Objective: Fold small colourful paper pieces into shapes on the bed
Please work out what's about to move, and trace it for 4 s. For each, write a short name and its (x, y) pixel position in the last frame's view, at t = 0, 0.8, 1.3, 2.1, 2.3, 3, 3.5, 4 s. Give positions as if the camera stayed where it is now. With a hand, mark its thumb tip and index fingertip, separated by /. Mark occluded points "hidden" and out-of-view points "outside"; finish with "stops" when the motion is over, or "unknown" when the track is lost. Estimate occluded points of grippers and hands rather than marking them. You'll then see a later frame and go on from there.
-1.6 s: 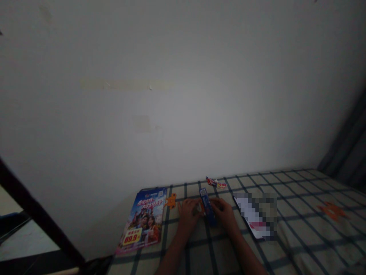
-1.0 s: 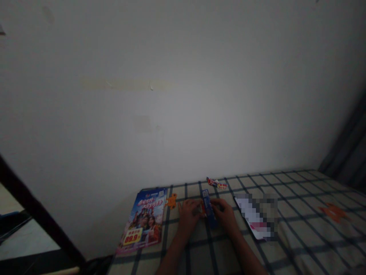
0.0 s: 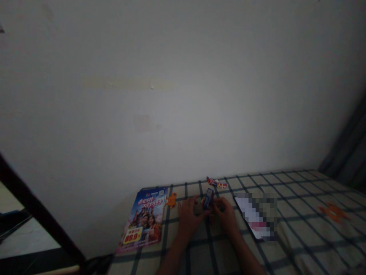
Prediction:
left hand: (207, 211)/(199, 197) (199, 206)/(200, 201) stops

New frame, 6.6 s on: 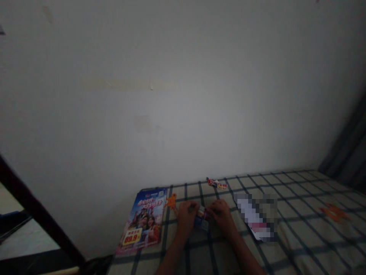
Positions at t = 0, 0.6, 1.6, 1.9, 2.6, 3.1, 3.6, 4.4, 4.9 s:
small colourful folded paper: (202, 218) (204, 212) (202, 213) stops
left hand: (198, 205)/(197, 206) (199, 211)/(201, 204) (205, 216)/(203, 210) (206, 216)/(202, 209) (202, 212)/(200, 204) (201, 213)/(200, 204) (202, 213)/(200, 204) (196, 210)/(198, 203) (194, 210)/(197, 205)

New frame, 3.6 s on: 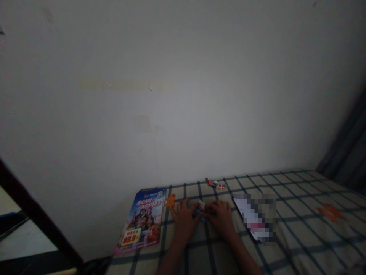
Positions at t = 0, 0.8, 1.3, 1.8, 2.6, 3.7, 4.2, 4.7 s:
left hand: (201, 213)/(199, 204) (195, 211)/(198, 204) (193, 211)/(196, 205) (192, 211)/(195, 205) (194, 212)/(196, 205) (203, 217)/(199, 207) unknown
right hand: (206, 214)/(206, 210) (207, 215)/(206, 209) (207, 215)/(206, 209) (206, 215)/(206, 209) (207, 215)/(206, 209) (207, 210)/(208, 209) (208, 208)/(211, 208) (213, 208)/(212, 208)

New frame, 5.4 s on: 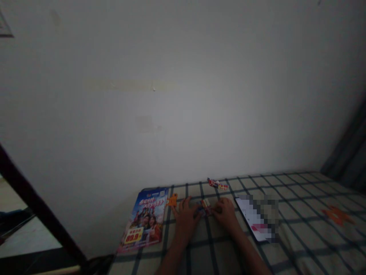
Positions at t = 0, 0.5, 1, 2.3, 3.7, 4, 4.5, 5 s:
left hand: (200, 212)/(201, 205) (203, 213)/(201, 206) (203, 213)/(200, 207) (203, 213)/(202, 207) (205, 217)/(205, 213) (200, 213)/(200, 211) (200, 209)/(198, 211) (200, 210)/(201, 207)
right hand: (214, 210)/(214, 210) (211, 210)/(211, 209) (212, 212)/(210, 209) (213, 211)/(210, 199) (211, 214)/(208, 212) (212, 212)/(209, 211) (212, 209)/(209, 206) (209, 211)/(207, 211)

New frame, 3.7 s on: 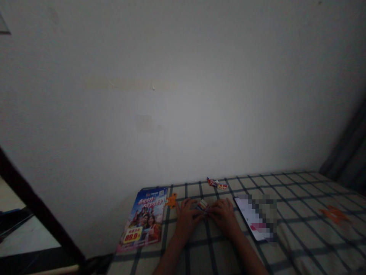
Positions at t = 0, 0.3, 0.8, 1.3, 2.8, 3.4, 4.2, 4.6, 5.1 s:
left hand: (204, 217)/(205, 213) (200, 212)/(199, 211) (199, 209)/(197, 211) (200, 210)/(200, 206) (201, 210)/(202, 206) (204, 210)/(202, 207) (204, 210)/(202, 207) (197, 214)/(201, 207) (196, 214)/(200, 206)

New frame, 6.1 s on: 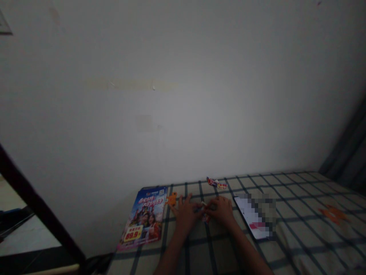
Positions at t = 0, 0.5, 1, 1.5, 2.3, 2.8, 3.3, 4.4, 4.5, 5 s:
left hand: (204, 212)/(202, 206) (202, 212)/(201, 205) (198, 215)/(200, 205) (196, 215)/(200, 205) (203, 211)/(201, 206) (202, 211)/(200, 207) (196, 214)/(199, 206) (194, 215)/(197, 207) (194, 214)/(197, 208) (194, 212)/(194, 211)
right hand: (205, 210)/(208, 207) (207, 211)/(207, 206) (208, 210)/(207, 206) (211, 209)/(208, 206) (204, 209)/(209, 207) (205, 210)/(208, 207) (207, 212)/(208, 207) (213, 213)/(209, 208) (212, 212)/(209, 209) (211, 210)/(208, 208)

